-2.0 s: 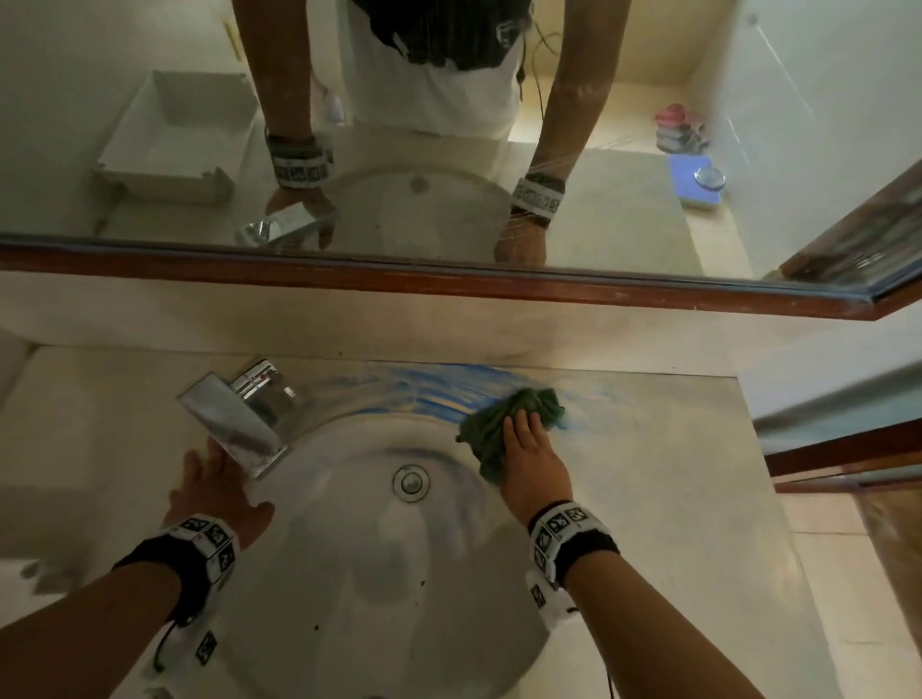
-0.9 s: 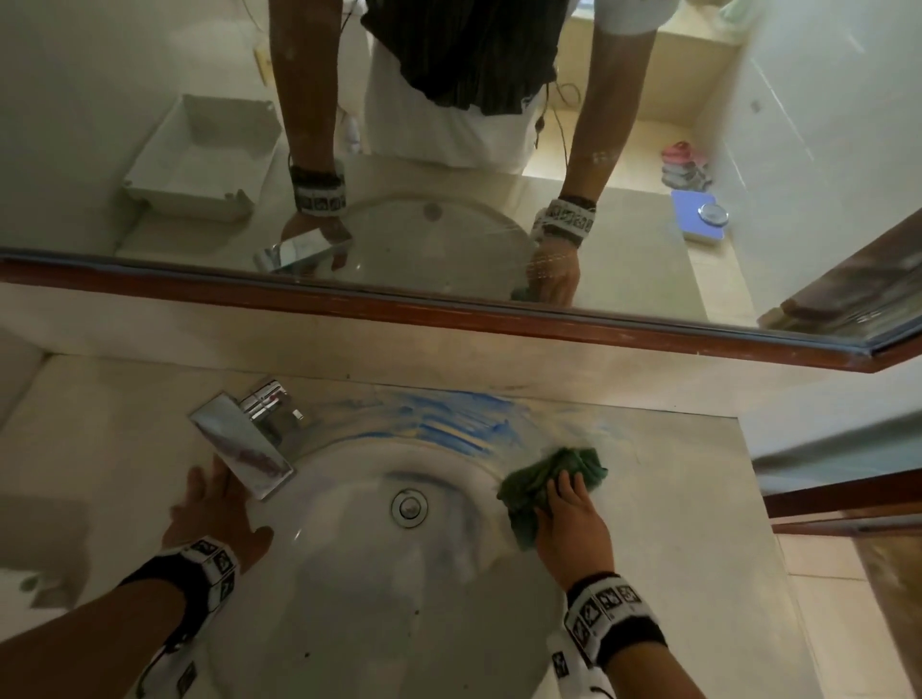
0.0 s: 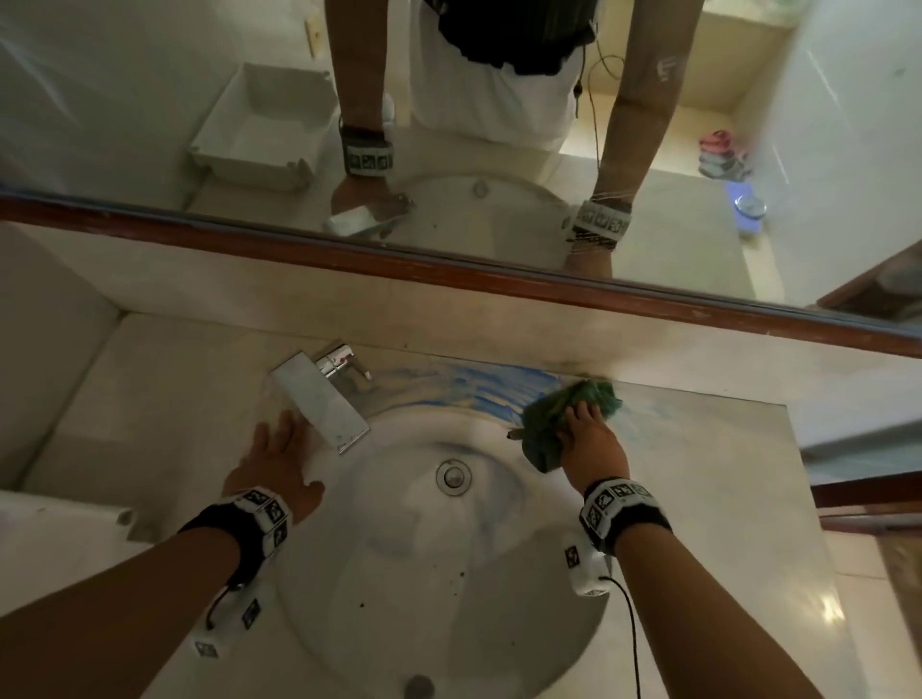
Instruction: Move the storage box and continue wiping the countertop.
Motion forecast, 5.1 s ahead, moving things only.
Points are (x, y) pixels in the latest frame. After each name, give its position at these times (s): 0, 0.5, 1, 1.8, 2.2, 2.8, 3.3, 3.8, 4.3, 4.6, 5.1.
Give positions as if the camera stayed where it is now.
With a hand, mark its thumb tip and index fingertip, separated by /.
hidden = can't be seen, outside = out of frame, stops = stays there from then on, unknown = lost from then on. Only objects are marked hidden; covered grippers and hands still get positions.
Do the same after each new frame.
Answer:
dark green rag: (565, 417) (629, 502) (632, 508) (615, 471) (600, 409) (537, 398) (545, 404) (576, 446) (578, 445) (602, 476) (538, 457)
left hand: (321, 482)/(301, 419) (346, 486)/(341, 424) (381, 469)/(361, 409) (387, 460)/(364, 401) (377, 460)/(361, 407) (342, 494)/(333, 436) (339, 496)/(332, 437) (341, 497)/(335, 436) (340, 501)/(334, 436) (335, 506)/(332, 439) (325, 523)/(326, 455)
right hand: (565, 429)/(568, 405) (625, 515)/(636, 483) (621, 526)/(640, 495) (602, 493)/(620, 458) (596, 426)/(606, 400) (537, 413)/(541, 385) (528, 427)/(545, 399) (560, 483)/(574, 449) (569, 472)/(577, 434) (580, 498)/(600, 462) (564, 463)/(549, 461)

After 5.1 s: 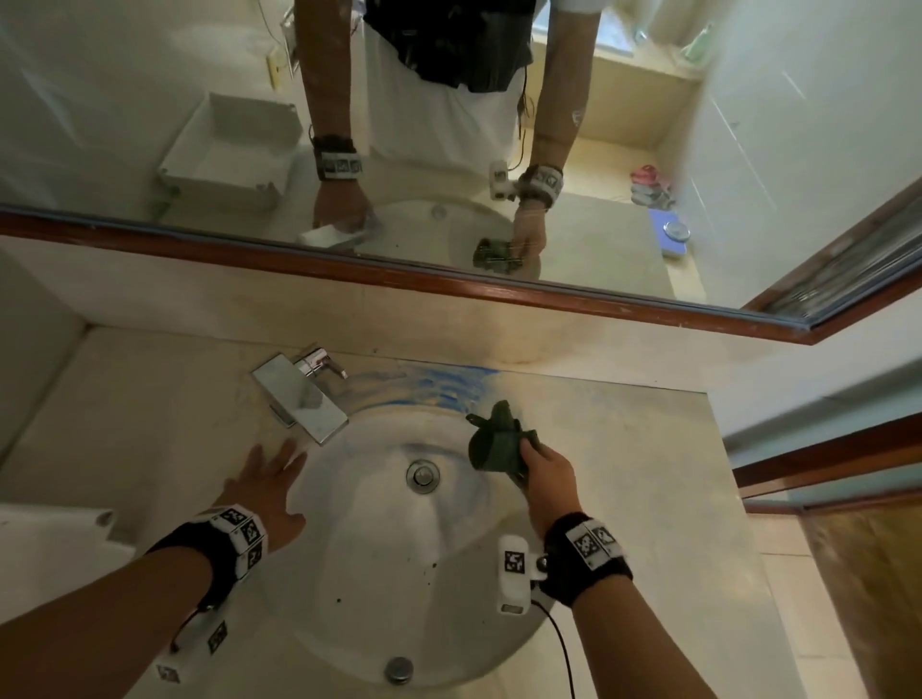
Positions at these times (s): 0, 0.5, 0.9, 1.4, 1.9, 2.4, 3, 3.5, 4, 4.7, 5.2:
dark green rag: (500, 441) (515, 478) (603, 446) (580, 455) (579, 476) (599, 435) (598, 418) (583, 388) (529, 379) (480, 378) (463, 375)
left hand: (303, 518)/(301, 454) (319, 508)/(308, 450) (320, 486)/(311, 426) (342, 468)/(331, 407) (350, 458)/(326, 408) (356, 453)/(331, 405) (352, 452)/(332, 404) (354, 453)/(334, 405) (356, 456)/(339, 404) stops
right hand: (522, 444)/(510, 444) (520, 483)/(519, 468) (603, 468)/(602, 446) (568, 483)/(581, 451) (565, 499)/(570, 488) (588, 455)/(598, 433) (584, 436)/(596, 417) (568, 403)/(579, 386) (519, 397)/(527, 379) (481, 401)/(478, 378) (459, 396)/(456, 380)

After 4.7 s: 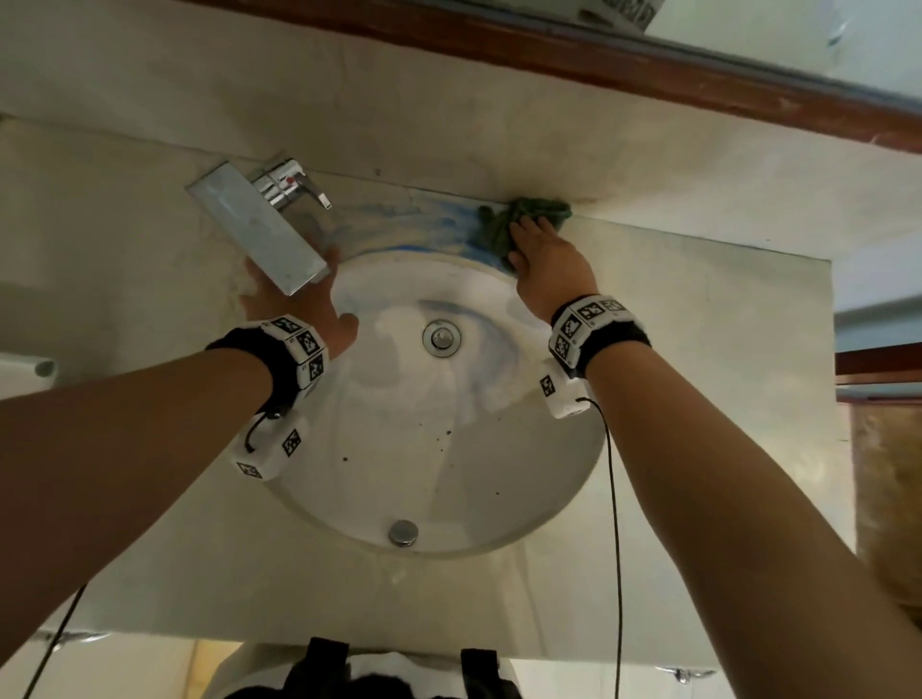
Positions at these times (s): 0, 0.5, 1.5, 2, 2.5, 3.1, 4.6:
dark green rag: (519, 222) (497, 216) (547, 261) (472, 232) (456, 224) (471, 230) (380, 207)
left hand: (353, 316)/(333, 251) (351, 320)/(332, 250) (337, 321)/(330, 252) (335, 327)/(318, 258) (268, 389)/(240, 315) (269, 398)/(244, 314) (267, 397)/(245, 312)
right hand: (518, 254)/(517, 223) (488, 245)/(487, 224) (548, 299)/(542, 261) (479, 276)/(471, 235) (463, 266)/(452, 224) (475, 260)/(467, 229) (392, 246)/(372, 212)

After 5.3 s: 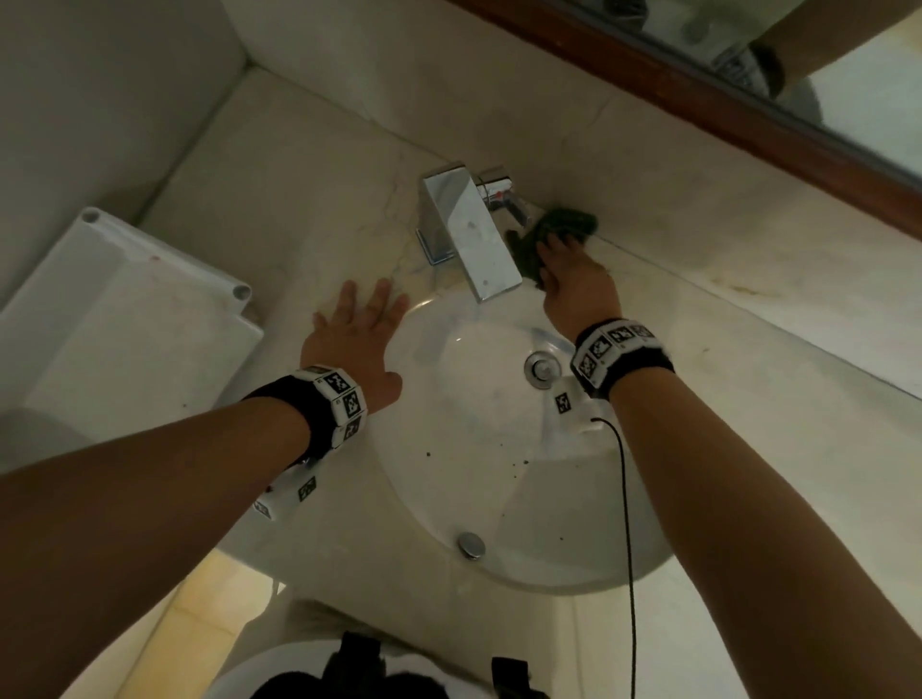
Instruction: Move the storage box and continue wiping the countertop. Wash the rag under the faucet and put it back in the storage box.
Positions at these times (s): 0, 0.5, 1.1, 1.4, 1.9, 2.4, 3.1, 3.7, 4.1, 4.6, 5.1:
dark green rag: (549, 236) (508, 226) (496, 217) (516, 214) (408, 277) (384, 306) (384, 251) (374, 218) (367, 200) (407, 394) (500, 413)
left hand: (398, 377)/(403, 294) (401, 367)/(405, 289) (394, 370)/(403, 288) (397, 376)/(404, 293) (338, 401)/(346, 335) (327, 408)/(346, 340) (327, 406)/(348, 337) (331, 406)/(350, 337) (330, 403)/(351, 337) (305, 412)/(331, 374) (509, 440)/(496, 418)
right hand: (549, 271)/(542, 241) (514, 287)/(489, 246) (486, 279)/(470, 233) (512, 265)/(497, 224) (420, 327)/(402, 287) (406, 361)/(376, 315) (398, 296)/(379, 257) (383, 260)/(376, 217) (378, 243)/(364, 202) (432, 403)/(413, 377) (522, 444)/(529, 404)

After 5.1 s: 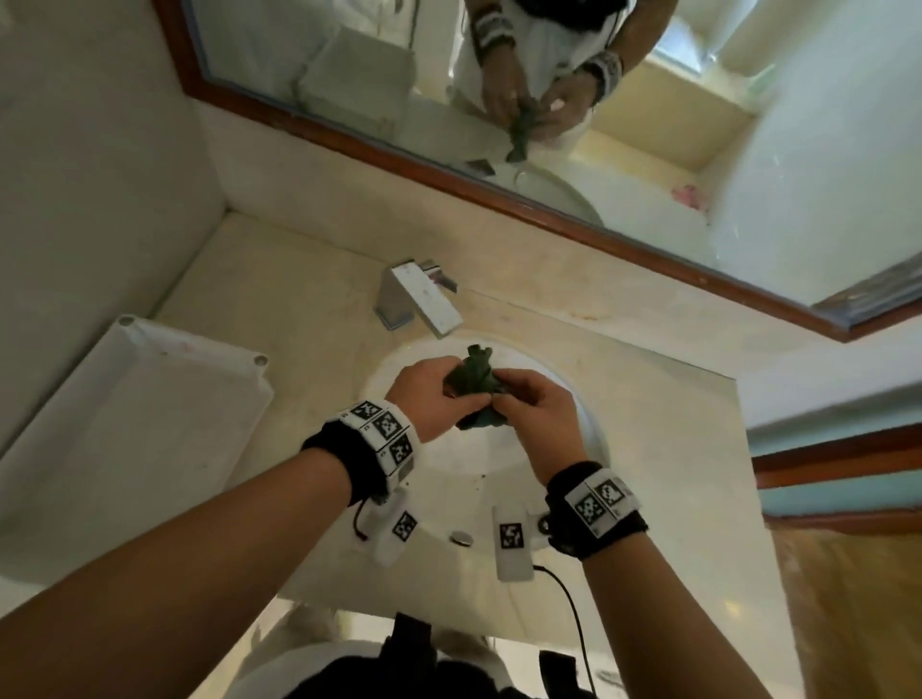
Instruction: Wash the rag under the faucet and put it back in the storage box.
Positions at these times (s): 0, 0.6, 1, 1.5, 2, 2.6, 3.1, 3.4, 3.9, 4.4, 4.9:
dark green rag: (477, 386) (575, 391) (582, 415) (590, 392) (551, 392) (477, 405) (433, 385) (442, 384) (448, 376) (442, 375) (436, 409)
left hand: (488, 396)/(476, 390) (566, 363)/(581, 363) (596, 362)/(588, 355) (593, 316)/(595, 317) (553, 297)/(556, 302) (492, 380)/(464, 389) (447, 362)/(444, 372) (445, 355)/(441, 349) (445, 344)/(457, 353) (430, 365)/(434, 364) (432, 364)/(429, 376)
right hand: (494, 402)/(491, 380) (605, 408)/(599, 373) (596, 359)/(595, 345) (610, 363)/(604, 352) (594, 387)/(583, 378) (510, 377)/(495, 380) (458, 288)/(462, 285) (464, 287)/(457, 291) (464, 345)/(449, 364) (450, 347)/(455, 351) (427, 353)/(432, 346)

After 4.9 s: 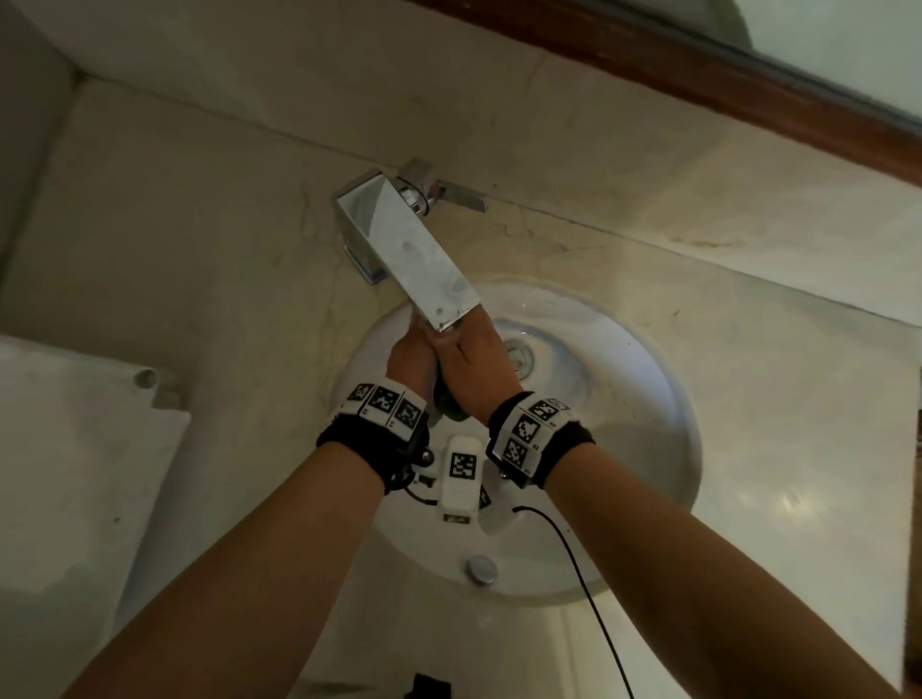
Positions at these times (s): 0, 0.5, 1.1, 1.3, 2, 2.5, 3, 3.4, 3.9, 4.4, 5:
dark green rag: (448, 399) (455, 381) (450, 370) (443, 356) (436, 391) (462, 372) (462, 361) (433, 376) (454, 384) (437, 371) (449, 370)
left hand: (443, 328)/(442, 336) (434, 337)/(443, 350) (430, 333)/(429, 362) (410, 328)/(442, 348) (421, 317)/(450, 339) (447, 337)/(458, 343) (425, 326)/(427, 352) (426, 320)/(445, 323) (434, 342)/(448, 365) (426, 321)/(450, 341) (437, 343)/(443, 347)
right hand: (430, 324)/(441, 305) (447, 318)/(445, 338) (460, 313)/(473, 333) (422, 334)/(451, 305) (426, 331)/(433, 342) (471, 326)/(467, 344) (471, 327)/(489, 337) (410, 332)/(414, 314) (451, 322)/(452, 352) (438, 363)/(431, 342) (444, 310)/(450, 340)

